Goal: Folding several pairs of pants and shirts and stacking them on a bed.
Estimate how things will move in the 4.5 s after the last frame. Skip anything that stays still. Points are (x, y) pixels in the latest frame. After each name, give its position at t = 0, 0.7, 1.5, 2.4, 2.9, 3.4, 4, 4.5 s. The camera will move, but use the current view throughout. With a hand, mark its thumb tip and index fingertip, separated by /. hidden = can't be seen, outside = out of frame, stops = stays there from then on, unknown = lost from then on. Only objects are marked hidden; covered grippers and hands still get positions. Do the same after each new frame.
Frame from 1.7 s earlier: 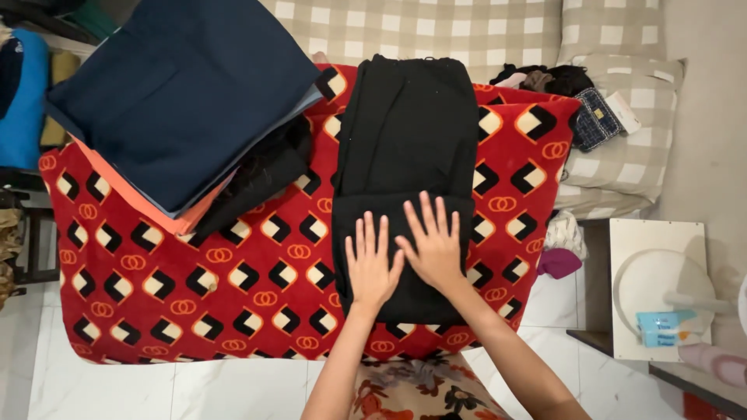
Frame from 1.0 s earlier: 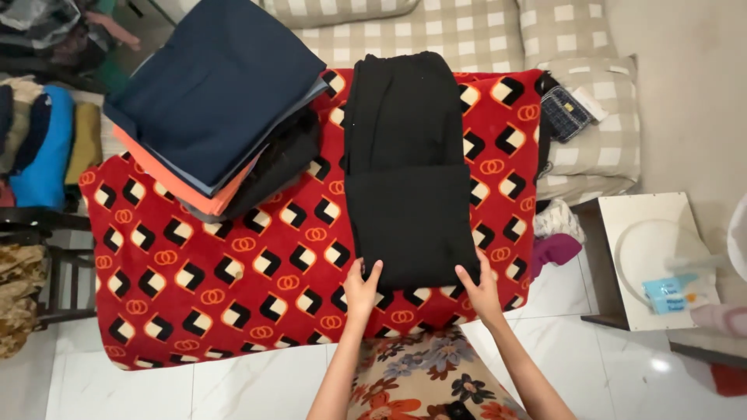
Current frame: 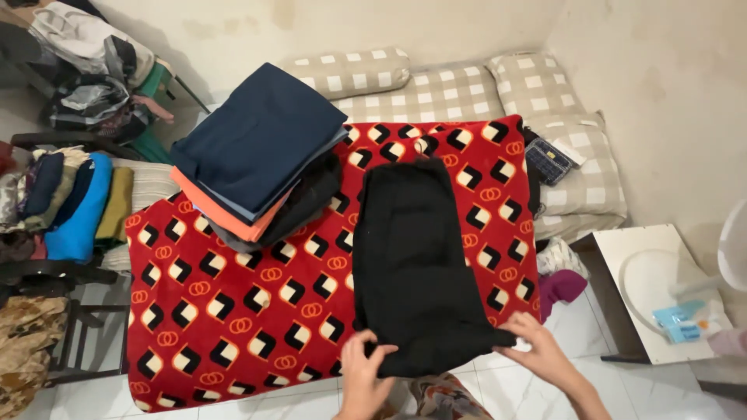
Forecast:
black sweatpants: (418, 271) (424, 235) (433, 230) (462, 172) stops
folded navy, blue and orange clothes stack: (259, 147) (259, 147) (259, 147) (259, 147) (259, 147) (259, 147) (259, 164) (259, 163)
left hand: (390, 373)/(391, 344) (380, 186)/(362, 187) (402, 208)/(379, 215) (367, 245)/(367, 239) (247, 234)/(242, 225) (225, 199)/(226, 201) (233, 190)/(202, 190) (224, 197)/(225, 202)
right hand: (498, 351)/(497, 331) (473, 179)/(477, 182) (457, 203)/(471, 182) (428, 283)/(430, 249) (416, 305)/(417, 275) (370, 326)/(400, 289) stops

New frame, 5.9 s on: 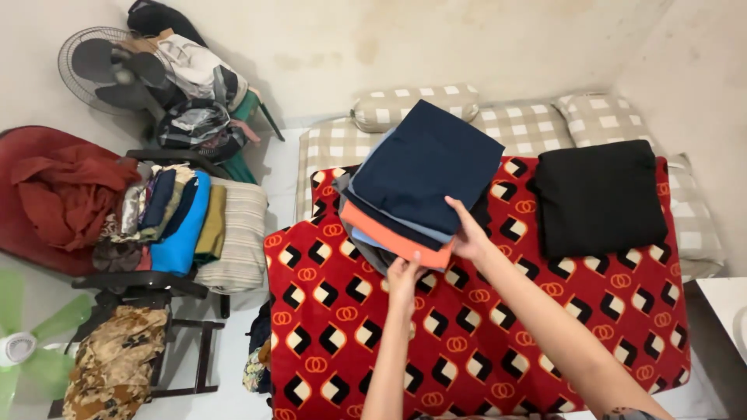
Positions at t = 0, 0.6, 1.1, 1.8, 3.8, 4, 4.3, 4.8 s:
folded navy, blue and orange clothes stack: (425, 178) (455, 229) (473, 318) (339, 319) (304, 317) stops
black trousers: hidden hidden hidden hidden hidden outside (611, 329) (591, 334)
left hand: (414, 252)/(419, 247) (390, 284)/(413, 266) (401, 327)/(396, 315) (287, 347)/(309, 341) (593, 355)/(592, 344) (591, 360)/(589, 350) (524, 394)/(517, 378) (569, 395)/(558, 382)
right hand: (448, 198)/(433, 202) (499, 247)/(480, 248) (520, 336)/(526, 311) (384, 311)/(395, 297) unknown

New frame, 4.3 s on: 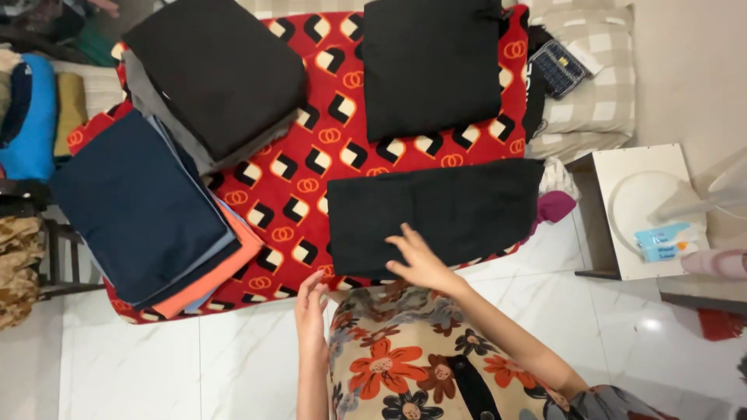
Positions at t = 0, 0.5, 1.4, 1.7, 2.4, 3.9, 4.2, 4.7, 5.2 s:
black trousers: (434, 217) (429, 222) (366, 234) (370, 227) (367, 233) (371, 239) (363, 241) (413, 233) (431, 223)
left hand: (318, 285)/(323, 271) (373, 282)/(373, 270) (238, 281)/(241, 265) (241, 290)/(241, 268) (258, 295)/(262, 274) (250, 290)/(259, 281) (251, 282)/(262, 272) (332, 323)/(343, 292) (358, 256)/(340, 236)
right hand: (387, 268)/(386, 242) (404, 253)/(406, 246) (286, 290)/(296, 270) (308, 264)/(322, 255) (270, 287)/(286, 271) (305, 273)/(308, 272) (264, 284)/(268, 275) (355, 263)/(357, 249) (425, 242)/(425, 230)

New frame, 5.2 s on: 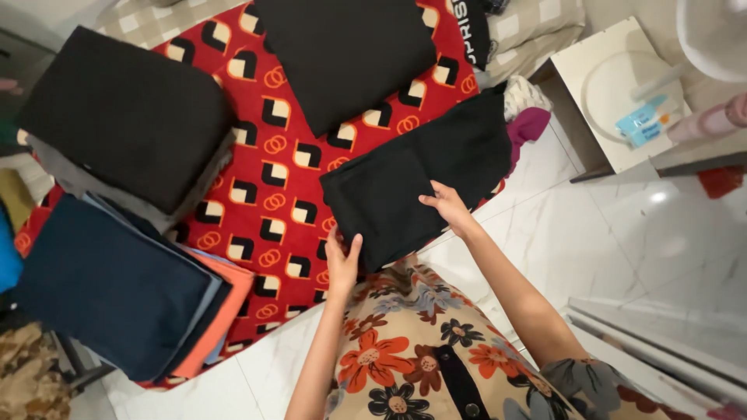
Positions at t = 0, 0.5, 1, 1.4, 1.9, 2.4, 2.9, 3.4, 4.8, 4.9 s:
black trousers: (418, 177) (412, 177) (418, 176) (422, 176) (423, 181) (408, 180) (404, 168) (411, 167) (398, 212) (392, 216)
left hand: (359, 236)/(334, 223) (360, 210)/(336, 207) (349, 187)/(323, 174) (354, 175)/(341, 168) (356, 182)/(342, 178) (341, 185)/(333, 166) (332, 176)/(326, 158) (323, 184)/(332, 171) (285, 241)/(299, 237) (283, 245)/(298, 240)
right hand: (418, 198)/(415, 186) (426, 191)/(427, 177) (422, 188)/(428, 171) (428, 198)/(445, 179) (387, 264)/(385, 272) (366, 266)/(368, 274) (390, 238)/(396, 234) (412, 212)/(400, 209) (393, 250)/(380, 250) (389, 257)/(375, 253)

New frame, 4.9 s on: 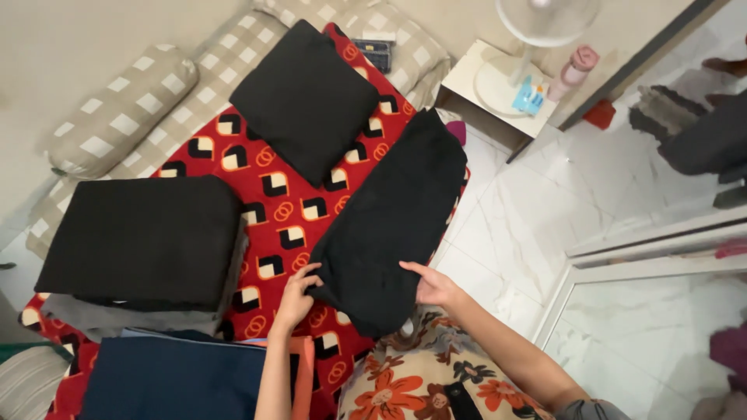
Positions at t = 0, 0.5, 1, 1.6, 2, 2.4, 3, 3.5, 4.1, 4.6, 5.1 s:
black trousers: (389, 226) (402, 211) (431, 191) (430, 186) (429, 189) (406, 212) (409, 215) (406, 218) (398, 218) (363, 259) (400, 222)
left hand: (306, 297)/(318, 285) (338, 270)/(331, 250) (367, 229)/(354, 214) (369, 219)/(352, 214) (377, 219)/(369, 217) (332, 253)/(326, 251) (359, 280)/(359, 274) (361, 284)/(356, 281) (339, 305)/(357, 296) (285, 363)/(279, 355) (357, 393)/(356, 375)
right hand: (402, 260)/(389, 266) (459, 189)/(447, 180) (497, 146)/(482, 142) (488, 129)/(473, 126) (492, 142)/(474, 139) (451, 191)/(444, 181) (452, 195)/(450, 187) (441, 224)/(437, 223) (387, 329)/(381, 307) (390, 325)/(379, 324) (415, 206)/(407, 187)

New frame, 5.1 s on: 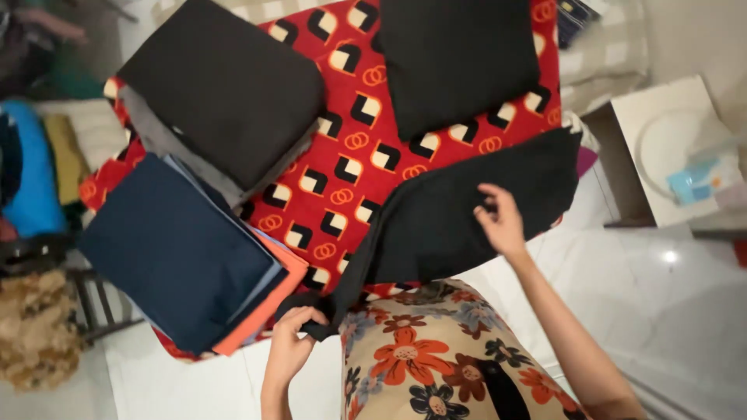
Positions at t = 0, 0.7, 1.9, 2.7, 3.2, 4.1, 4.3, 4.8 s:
black trousers: (449, 218) (462, 204) (494, 201) (482, 202) (482, 207) (481, 199) (437, 203) (436, 198)
left hand: (309, 333)/(318, 320) (348, 326)/(338, 320) (529, 226)/(530, 210) (405, 217)/(395, 215) (403, 222)/(395, 224) (383, 219)/(386, 213) (338, 226)/(337, 218) (347, 177)/(352, 161)
right hand: (474, 210)/(480, 188) (521, 149)/(529, 130) (562, 205)/(537, 199) (573, 178)/(570, 167) (555, 179)/(557, 162) (590, 171)/(589, 143) (535, 180)/(554, 166) (447, 243)/(453, 243)

